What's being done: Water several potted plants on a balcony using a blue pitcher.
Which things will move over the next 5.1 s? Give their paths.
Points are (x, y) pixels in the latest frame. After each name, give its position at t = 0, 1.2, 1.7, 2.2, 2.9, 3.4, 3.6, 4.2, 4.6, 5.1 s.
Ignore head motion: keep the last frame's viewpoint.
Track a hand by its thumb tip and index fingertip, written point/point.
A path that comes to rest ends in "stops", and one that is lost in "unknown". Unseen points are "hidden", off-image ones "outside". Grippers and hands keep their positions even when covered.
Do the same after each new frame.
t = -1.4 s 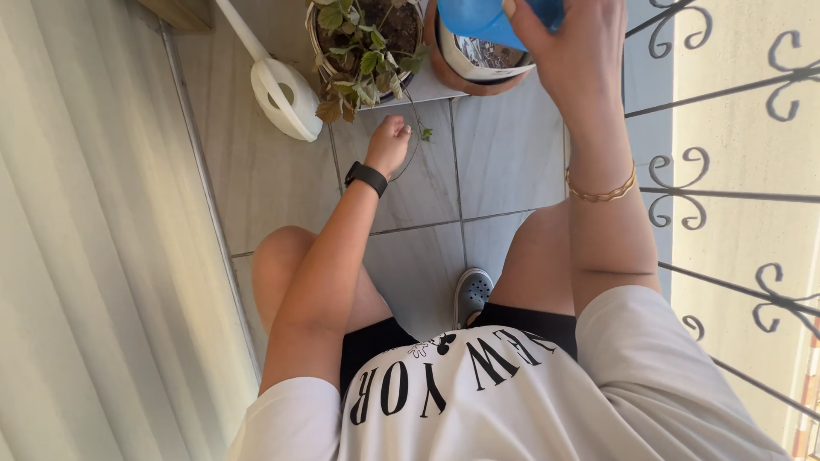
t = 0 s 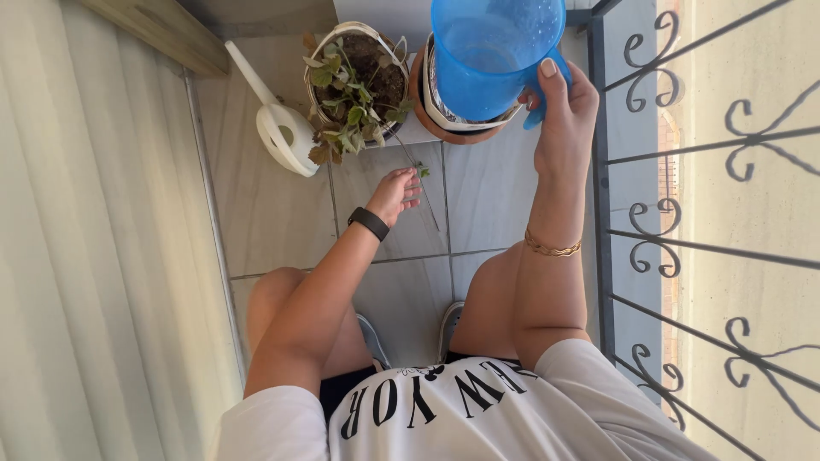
blue plastic pitcher: (495, 51) hidden hidden outside outside outside outside outside outside outside

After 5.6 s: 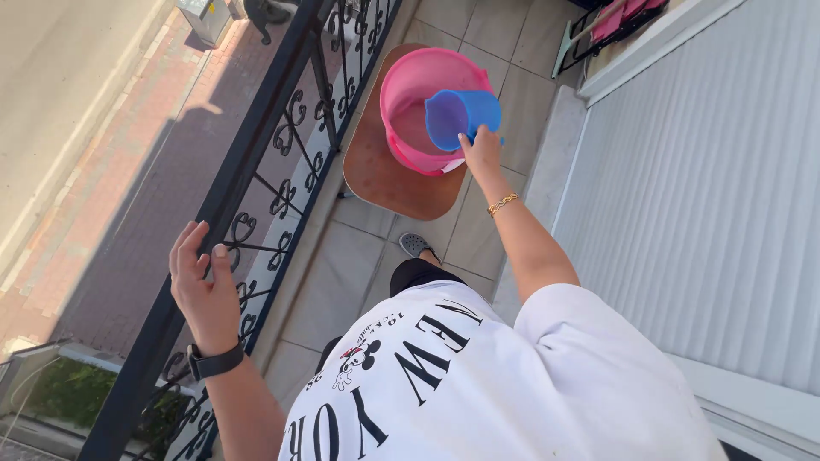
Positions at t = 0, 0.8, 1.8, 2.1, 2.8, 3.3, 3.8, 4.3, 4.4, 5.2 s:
blue plastic pitcher: (463, 119) (427, 110) (426, 97) (385, 98) outside outside outside outside outside hidden
left hand: (218, 245)/(206, 226) (294, 185)/(276, 173) (294, 233)/(275, 225) (277, 359)/(254, 360) outside outside outside outside outside unknown
right hand: (455, 135)/(471, 136) (441, 137)/(446, 125) (448, 96)/(448, 102) (415, 88)/(414, 93) outside outside outside outside outside unknown

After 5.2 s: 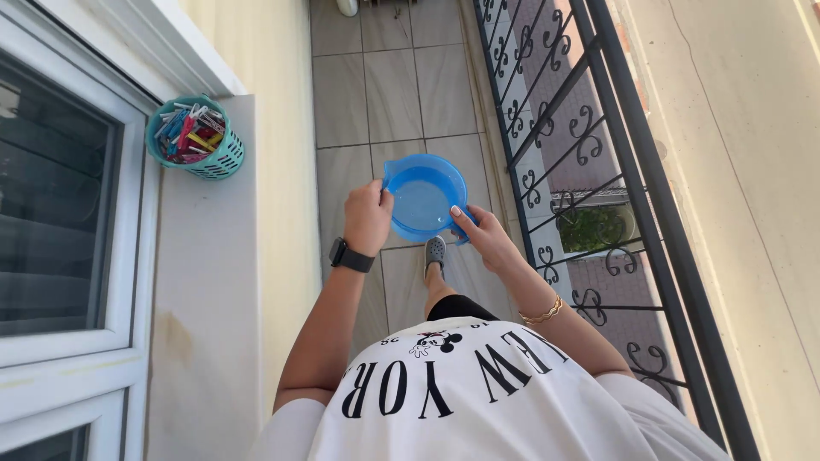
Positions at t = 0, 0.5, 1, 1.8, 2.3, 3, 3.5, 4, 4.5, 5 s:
blue plastic pitcher: (424, 196) outside outside outside outside outside outside stops
left hand: (388, 194)/(384, 204) outside outside outside outside outside stops
right hand: (455, 211)/(449, 224) (427, 16)/(427, 24) outside outside outside outside outside outside stops

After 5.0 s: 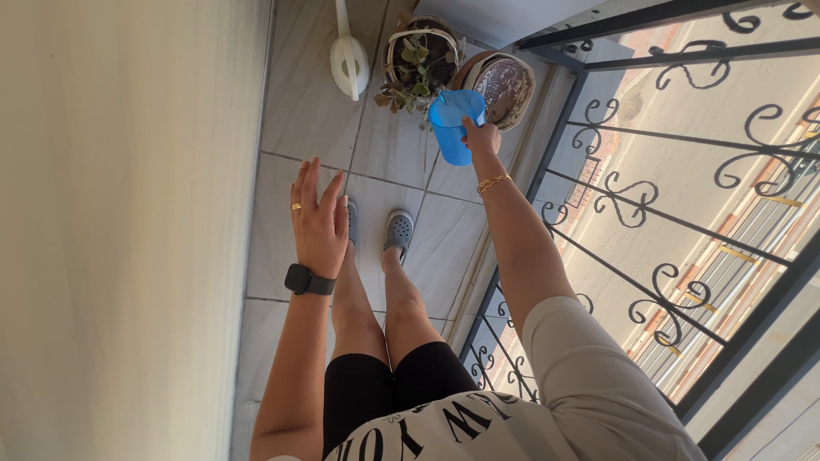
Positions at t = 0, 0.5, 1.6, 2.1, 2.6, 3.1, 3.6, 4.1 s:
blue plastic pitcher: (456, 124) (457, 122) (465, 123) (469, 121) (491, 125) (551, 186) outside outside
left hand: (340, 196)/(341, 173) (337, 197)/(338, 175) (321, 209)/(326, 186) (314, 213)/(317, 191) (307, 222)/(310, 199) (338, 270)/(352, 245) (437, 357)/(456, 329) (674, 3)/outside
right hand: (464, 118)/(467, 137) (465, 113)/(468, 133) (471, 107)/(477, 130) (480, 112)/(481, 129) (502, 154)/(494, 155) (571, 218)/(560, 218) outside outside

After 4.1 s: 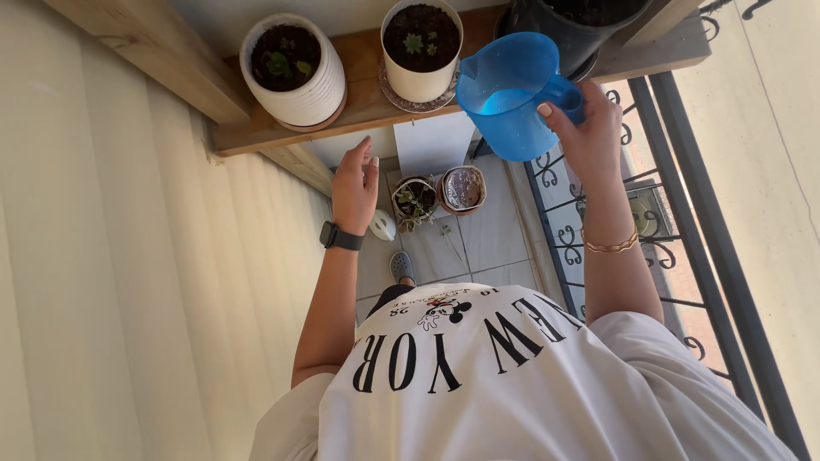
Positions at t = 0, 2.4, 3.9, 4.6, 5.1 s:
blue plastic pitcher: (515, 96) (507, 67) outside outside outside
left hand: (376, 160)/(370, 138) (370, 150)/(369, 133) outside outside outside
right hand: (540, 104)/(560, 104) (524, 32)/(552, 30) outside outside outside

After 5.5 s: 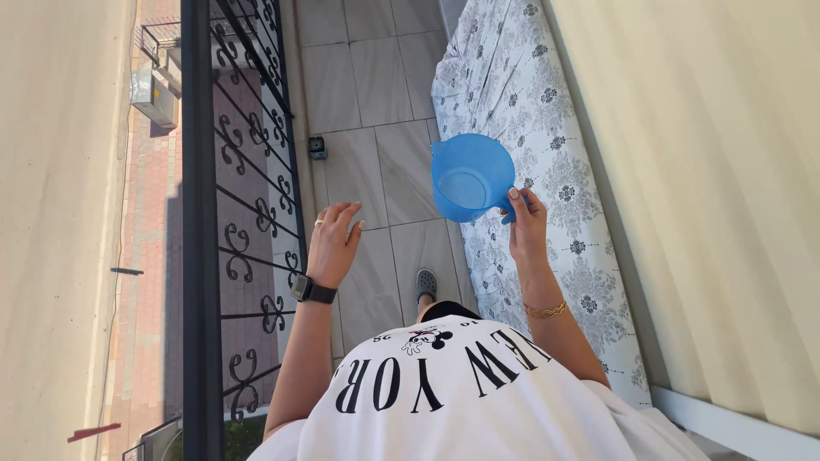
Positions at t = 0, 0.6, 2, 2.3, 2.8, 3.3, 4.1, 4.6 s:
blue plastic pitcher: (473, 177) outside outside outside outside outside outside outside
left hand: (360, 224)/(357, 205) outside outside outside outside outside outside outside
right hand: (514, 190)/(513, 201) outside outside outside outside outside outside outside

